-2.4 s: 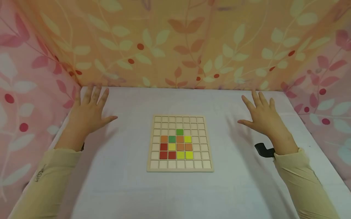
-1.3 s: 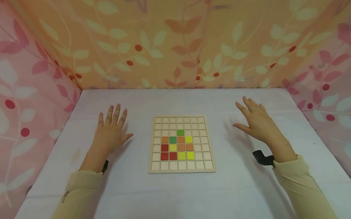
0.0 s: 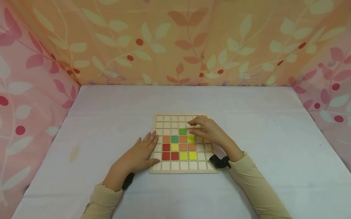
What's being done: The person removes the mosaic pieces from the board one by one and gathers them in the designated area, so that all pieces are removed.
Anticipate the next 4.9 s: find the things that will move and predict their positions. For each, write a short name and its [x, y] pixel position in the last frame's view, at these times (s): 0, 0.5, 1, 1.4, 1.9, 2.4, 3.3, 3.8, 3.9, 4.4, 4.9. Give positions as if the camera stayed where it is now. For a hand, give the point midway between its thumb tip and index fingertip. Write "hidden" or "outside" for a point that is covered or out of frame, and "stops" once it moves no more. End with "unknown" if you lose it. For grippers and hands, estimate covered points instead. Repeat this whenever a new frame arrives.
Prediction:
light green square tile: [183, 131] [183, 131] [182, 130] [182, 130] [182, 130] [188, 132] [192, 133] [193, 132] [193, 131] [198, 128] [200, 127]
right hand: [189, 129] [184, 131] [182, 131] [182, 132] [182, 131] [189, 132] [193, 135] [194, 131] [195, 130] [200, 126] [201, 124]

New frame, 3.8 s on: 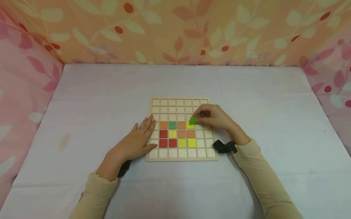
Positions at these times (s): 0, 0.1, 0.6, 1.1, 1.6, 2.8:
light green square tile: [193, 120] [194, 120] [199, 116] [201, 114] [206, 111] [225, 104]
right hand: [194, 119] [195, 119] [201, 114] [202, 112] [208, 107] [228, 100]

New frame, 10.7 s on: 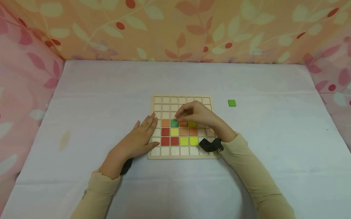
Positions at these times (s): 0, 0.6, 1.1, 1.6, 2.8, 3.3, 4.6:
orange square tile: [166, 123] [166, 123] [166, 123] [165, 123] [165, 123] [168, 122] [195, 120]
right hand: [176, 120] [168, 121] [166, 122] [165, 123] [166, 120] [168, 118] [196, 117]

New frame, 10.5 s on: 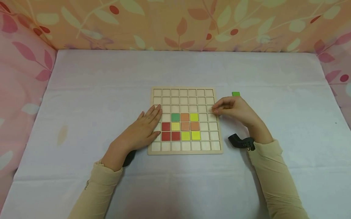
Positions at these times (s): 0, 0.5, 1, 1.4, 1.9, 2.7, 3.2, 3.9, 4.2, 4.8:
right hand: [213, 111] [207, 114] [197, 115] [188, 114] [180, 113] [177, 115] [177, 116] [177, 116] [177, 116] [178, 113]

